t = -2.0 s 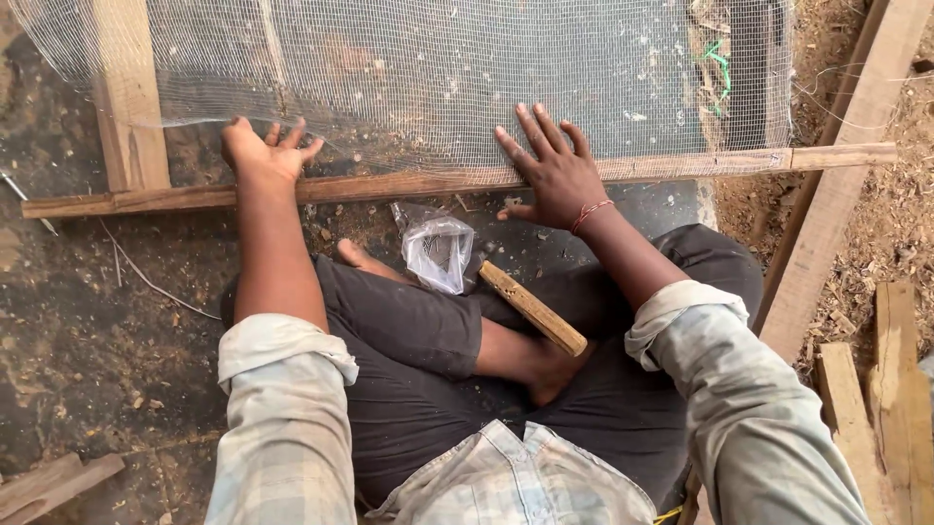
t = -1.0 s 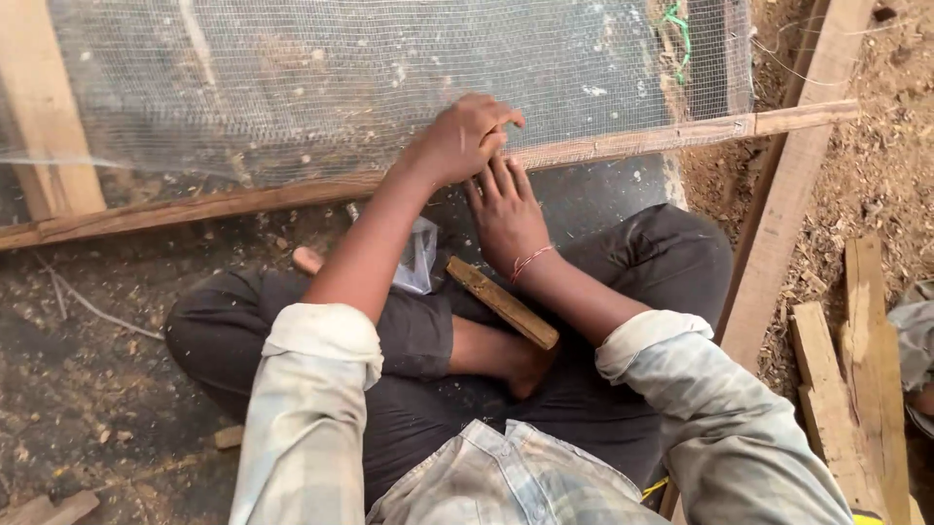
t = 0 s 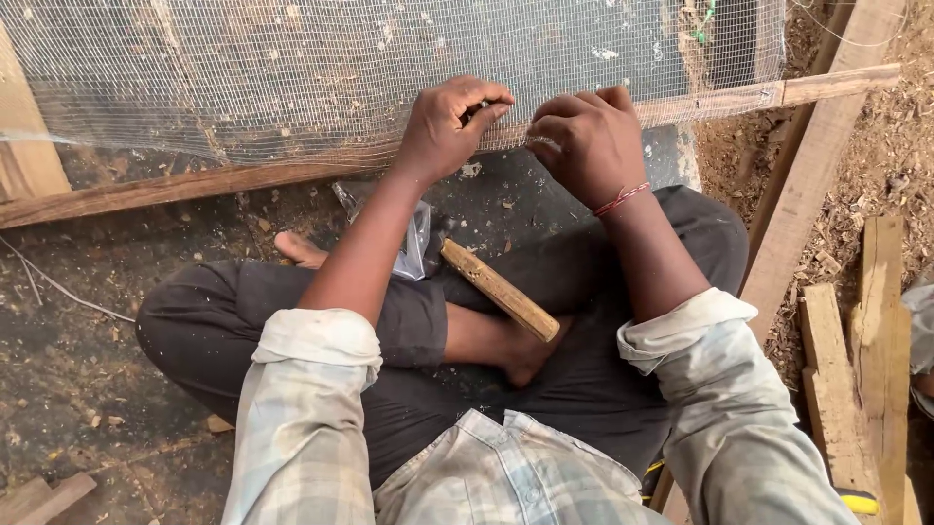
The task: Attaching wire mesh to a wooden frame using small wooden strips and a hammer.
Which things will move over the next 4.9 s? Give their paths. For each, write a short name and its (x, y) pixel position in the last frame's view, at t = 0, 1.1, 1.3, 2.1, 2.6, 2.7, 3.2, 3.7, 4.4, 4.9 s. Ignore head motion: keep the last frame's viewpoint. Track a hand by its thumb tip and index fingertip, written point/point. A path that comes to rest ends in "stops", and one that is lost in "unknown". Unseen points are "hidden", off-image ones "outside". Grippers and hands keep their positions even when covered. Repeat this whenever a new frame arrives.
hammer with wooden handle: (490, 283) (490, 283) (490, 283) (490, 283) (502, 260) (556, 260) (565, 114) (587, 74) (608, 73) (685, 36)
wire mesh sheet: (387, 70) (397, 78) (399, 81) (393, 75) (388, 70) (379, 72) (359, 70) (352, 77) (358, 83) (360, 85)
small metal nail: (522, 122) (520, 131) (521, 130) (515, 114) (505, 115) (505, 117) (503, 114) (498, 124) (493, 121) (502, 127)
left hand: (504, 108)/(507, 98) (505, 104)/(498, 105) (506, 104)/(490, 109) (520, 114)/(491, 116) (504, 111)/(498, 117) (503, 112)/(498, 117) (504, 125)/(496, 115) (497, 131)/(495, 117) (496, 134)/(495, 119) (495, 138)/(469, 92)
right hand: (530, 145)/(534, 138) (531, 141)/(533, 138) (527, 141)/(533, 138) (513, 179)/(523, 151) (491, 265)/(491, 243) (542, 266)/(526, 230) (556, 177)/(570, 95) (569, 150)/(576, 106) (598, 151)/(589, 96) (648, 107)/(616, 67)

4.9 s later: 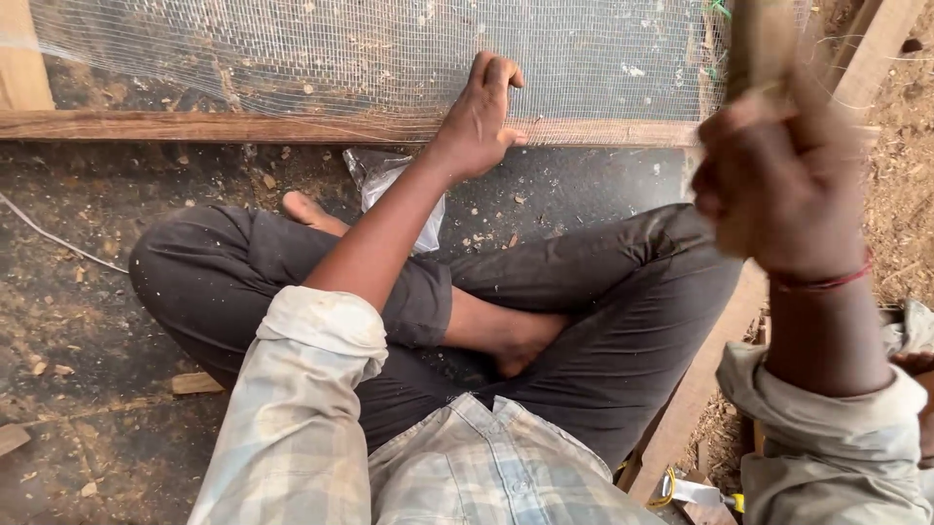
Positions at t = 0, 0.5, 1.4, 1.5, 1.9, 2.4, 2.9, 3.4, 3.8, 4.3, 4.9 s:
hammer with wooden handle: (762, 51) (768, 51) (649, 147) (558, 175) (572, 171) (579, 169) (577, 191) (507, 266) (528, 284) stops
wooden frame: (409, 128) (409, 128) (409, 128) (409, 128) (409, 128) (418, 132) (445, 142) (461, 142) stops
wire mesh sheet: (401, 58) (401, 61) (399, 65) (396, 66) (404, 64) (430, 56) (437, 60) (434, 46) (444, 55) (443, 44) (453, 53)
left hand: (524, 135)/(513, 84) (517, 142)/(511, 83) (496, 134)/(509, 86) (497, 134)/(512, 86) (330, 142)/(288, 104) (175, 142)/(139, 114) (218, 173)/(188, 136) (391, 162)/(399, 28) (396, 173)/(410, 55) (382, 153)/(411, 77) (394, 156)/(403, 155)
right hand: (722, 108)/(694, 69) (724, 95)/(724, 24) (606, 206)/(655, 155) (574, 205)/(618, 149) (559, 204)/(585, 144) (568, 196)/(595, 135) (576, 196)/(581, 149) (501, 254)/(503, 246) (487, 169)/(488, 92) (482, 167)/(483, 109) (504, 151)/(485, 118)

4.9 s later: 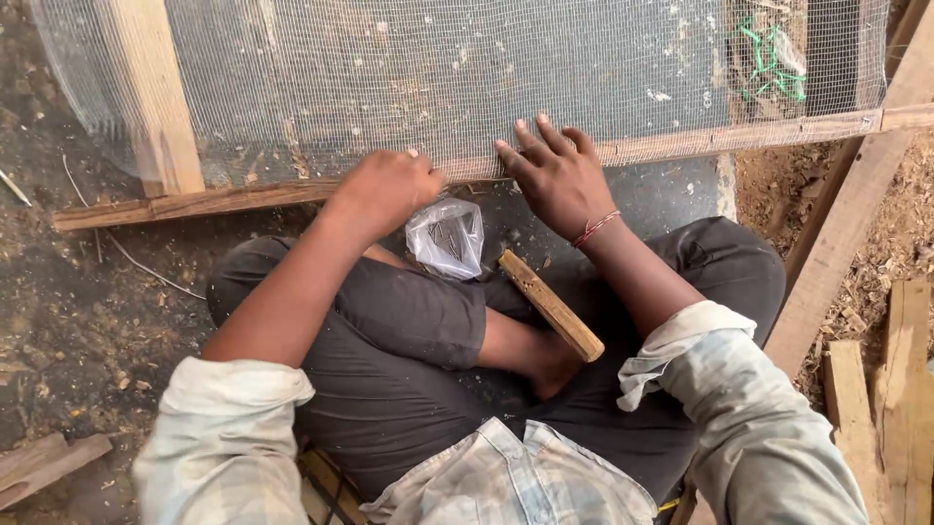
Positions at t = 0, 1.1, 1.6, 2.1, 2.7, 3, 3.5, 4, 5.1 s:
wire mesh sheet: (467, 85) (458, 87) (452, 86) (432, 89) (431, 92) (427, 95) (426, 94) (427, 88) (439, 92)
small metal nail: hidden hidden hidden (521, 142) (507, 137) (500, 141) (495, 143) stops
left hand: (414, 180)/(422, 178) (478, 183)/(454, 142) (496, 183)/(455, 154) (469, 175)/(461, 170) (469, 178)/(470, 158) (468, 176)/(472, 157) (477, 183)/(463, 166) (491, 162)/(487, 134) (495, 176)/(486, 136)
right hand: (518, 171)/(498, 141) (471, 248)/(466, 245) (460, 252)/(442, 238) (527, 137)/(518, 131) (509, 126)/(509, 121) (502, 131)/(505, 126) (499, 139)/(504, 132) stops

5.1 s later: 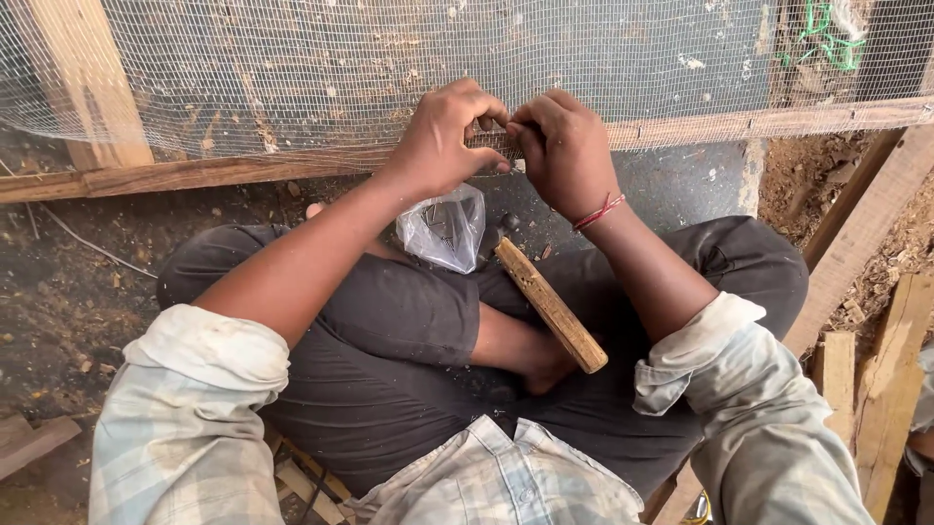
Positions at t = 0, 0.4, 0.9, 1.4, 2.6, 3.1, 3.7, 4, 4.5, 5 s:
hammer with wooden handle: (544, 298) (544, 298) (544, 298) (557, 298) (560, 229) (552, 232) (629, 238) (535, 243) (533, 252) (559, 251)
wire mesh sheet: (452, 66) (453, 68) (444, 71) (429, 83) (404, 100) (394, 102) (400, 103) (405, 106) (397, 109) (389, 113)
small metal nail: (509, 131) (517, 140) (512, 141) (515, 146) (503, 157) (507, 155) (506, 164) stops
left hand: (510, 171)/(503, 124) (515, 164)/(512, 134) (506, 137)/(508, 135) (514, 148)/(507, 145) (506, 159)/(505, 148) (503, 158)/(503, 149) (502, 165)/(493, 141) (501, 163)/(484, 113) (499, 170)/(480, 114) (496, 199)/(481, 116)
right hand: (515, 125)/(521, 123) (527, 151)/(526, 144) (511, 182)/(512, 147) (535, 296)/(550, 269) (578, 240)/(575, 163) (579, 245)/(593, 162) (630, 254)/(697, 170) (555, 248)/(570, 170) (563, 237)/(580, 167) (610, 210)/(599, 157)

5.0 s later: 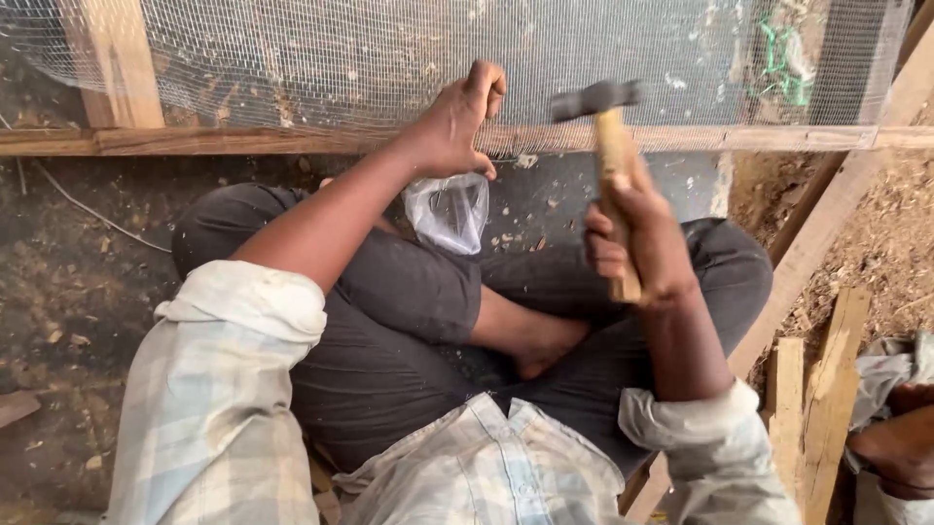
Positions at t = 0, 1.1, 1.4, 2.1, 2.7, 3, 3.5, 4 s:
hammer with wooden handle: (613, 168) (577, 213) (587, 239) (661, 206) (580, 243) stops
wooden frame: (401, 140) (401, 140) (468, 141) (565, 133) (587, 133) (552, 129) (589, 112) (589, 112)
wire mesh sheet: (438, 64) (466, 72) (466, 72) (557, 47) (571, 59) (555, 53) (560, 52) (567, 62)
left hand: (504, 181)/(499, 97) (336, 100)/(236, 8) (152, 129)/(101, 127) (287, 174)/(257, 156) (270, 92)/(160, 10) (288, 110)/(198, 49) (474, 150)/(446, 32) (498, 164)/(501, 73)
right hand: (619, 184)/(608, 139) (563, 229)/(581, 171) (567, 232)/(572, 238) (647, 182)/(651, 206) (579, 230)/(651, 182) (526, 176)/(560, 75) (520, 201)/(511, 97) (468, 224)/(460, 220)

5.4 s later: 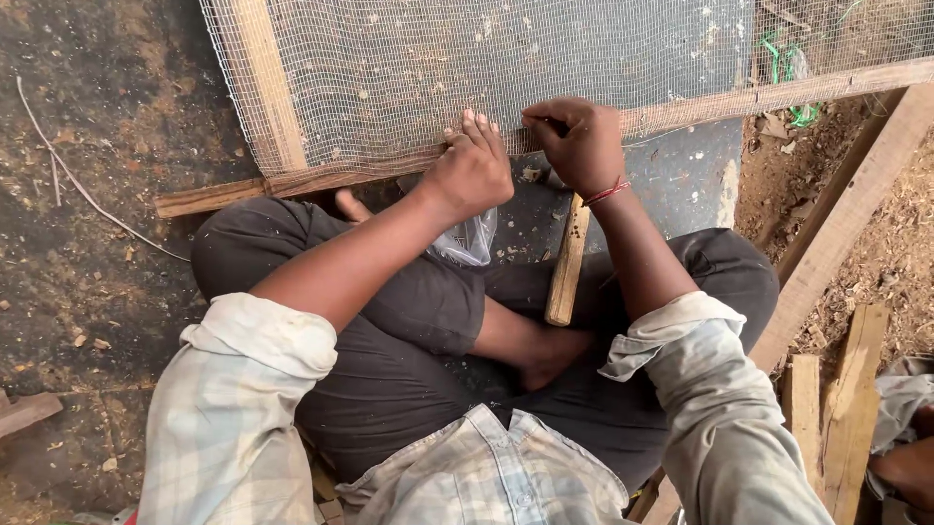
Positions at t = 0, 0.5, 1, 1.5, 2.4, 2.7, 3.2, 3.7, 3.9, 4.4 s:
hammer with wooden handle: (571, 251) (571, 251) (571, 251) (571, 251) (575, 207) (598, 148) (600, 148) (589, 156) (592, 159) (600, 150)
wire mesh sheet: (525, 64) (527, 58) (534, 55) (538, 50) (531, 53) (523, 51) stops
left hand: (486, 146)/(493, 120) (483, 148)/(490, 119) (518, 144)/(505, 110) (524, 137)/(524, 118) (525, 134)/(523, 122) (520, 135)/(528, 135) (516, 133)/(522, 138) (519, 142)/(516, 141) (516, 144)/(519, 128) (531, 128)/(534, 126)
right hand: (530, 116)/(529, 109) (523, 118)/(522, 114) (533, 131)/(532, 130) (539, 134)/(537, 124) (569, 232)/(586, 183) (594, 220)/(618, 124) (588, 204)/(617, 140) (579, 218)/(602, 151) (580, 219)/(606, 151) (583, 214)/(613, 149)

